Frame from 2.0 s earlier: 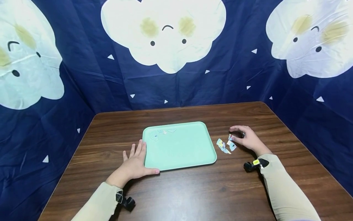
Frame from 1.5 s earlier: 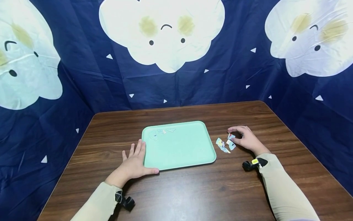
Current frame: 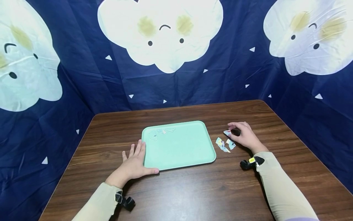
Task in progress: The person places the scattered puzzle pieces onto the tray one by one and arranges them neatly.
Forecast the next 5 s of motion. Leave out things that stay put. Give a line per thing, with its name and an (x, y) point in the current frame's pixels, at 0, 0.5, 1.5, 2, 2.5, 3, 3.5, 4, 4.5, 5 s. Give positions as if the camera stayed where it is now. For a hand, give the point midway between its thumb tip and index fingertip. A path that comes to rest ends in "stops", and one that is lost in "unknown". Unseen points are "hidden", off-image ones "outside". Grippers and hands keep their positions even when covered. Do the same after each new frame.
light blue paper piece with red mark: (227, 133) (216, 129) (198, 127) (192, 127) (186, 127) (182, 129) stops
right hand: (224, 130) (213, 127) (193, 126) (186, 126) (180, 126) (177, 127) (176, 127) (175, 129) (175, 128) (178, 127)

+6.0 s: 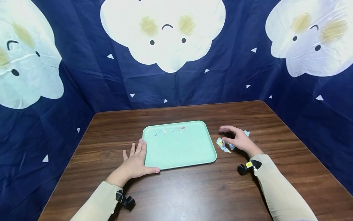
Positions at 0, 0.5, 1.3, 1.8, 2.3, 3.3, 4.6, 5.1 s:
blue and white paper piece with dark spot: (232, 147) (232, 147) (231, 143) (228, 140) (223, 136) (211, 129) (195, 128) (192, 128)
right hand: (216, 134) (224, 142) (224, 142) (222, 138) (217, 135) (204, 128) (188, 127) (185, 127)

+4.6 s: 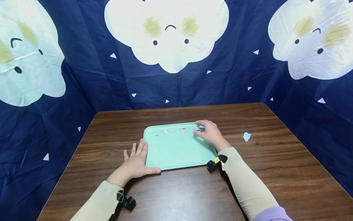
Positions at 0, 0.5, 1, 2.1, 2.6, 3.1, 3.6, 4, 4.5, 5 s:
right hand: (189, 128) (186, 127) (185, 128) (185, 129) (187, 127) (203, 123) (223, 126) (238, 132) (243, 136) (242, 136)

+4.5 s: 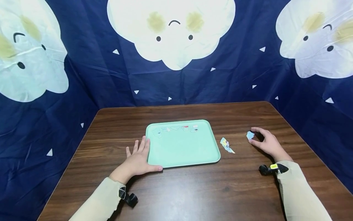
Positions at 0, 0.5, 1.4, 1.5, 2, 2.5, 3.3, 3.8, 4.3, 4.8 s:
plain light blue paper piece: (250, 136) (250, 135) (250, 137) (249, 137) (240, 133) (227, 132) (212, 131) (202, 132) (194, 132) (186, 132)
right hand: (247, 135) (245, 135) (247, 134) (246, 134) (236, 130) (223, 129) (207, 128) (197, 129) (188, 128) (180, 128)

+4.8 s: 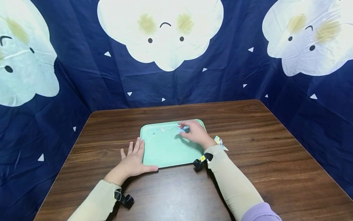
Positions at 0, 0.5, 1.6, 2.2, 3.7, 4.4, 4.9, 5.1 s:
plain light blue paper piece: (180, 131) (173, 133) (164, 136) (162, 137) stops
right hand: (174, 128) (168, 129) (158, 133) (157, 135) (193, 125) (211, 137) stops

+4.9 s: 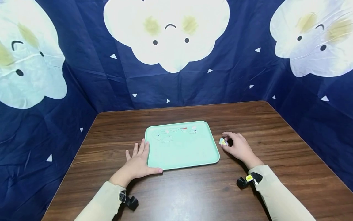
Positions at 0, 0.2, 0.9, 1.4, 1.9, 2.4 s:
long blue and yellow paper piece: (224, 142) (224, 142) (216, 136) (207, 133) (199, 133) (192, 134)
right hand: (218, 141) (218, 140) (211, 132) (200, 131) (193, 132) (187, 132)

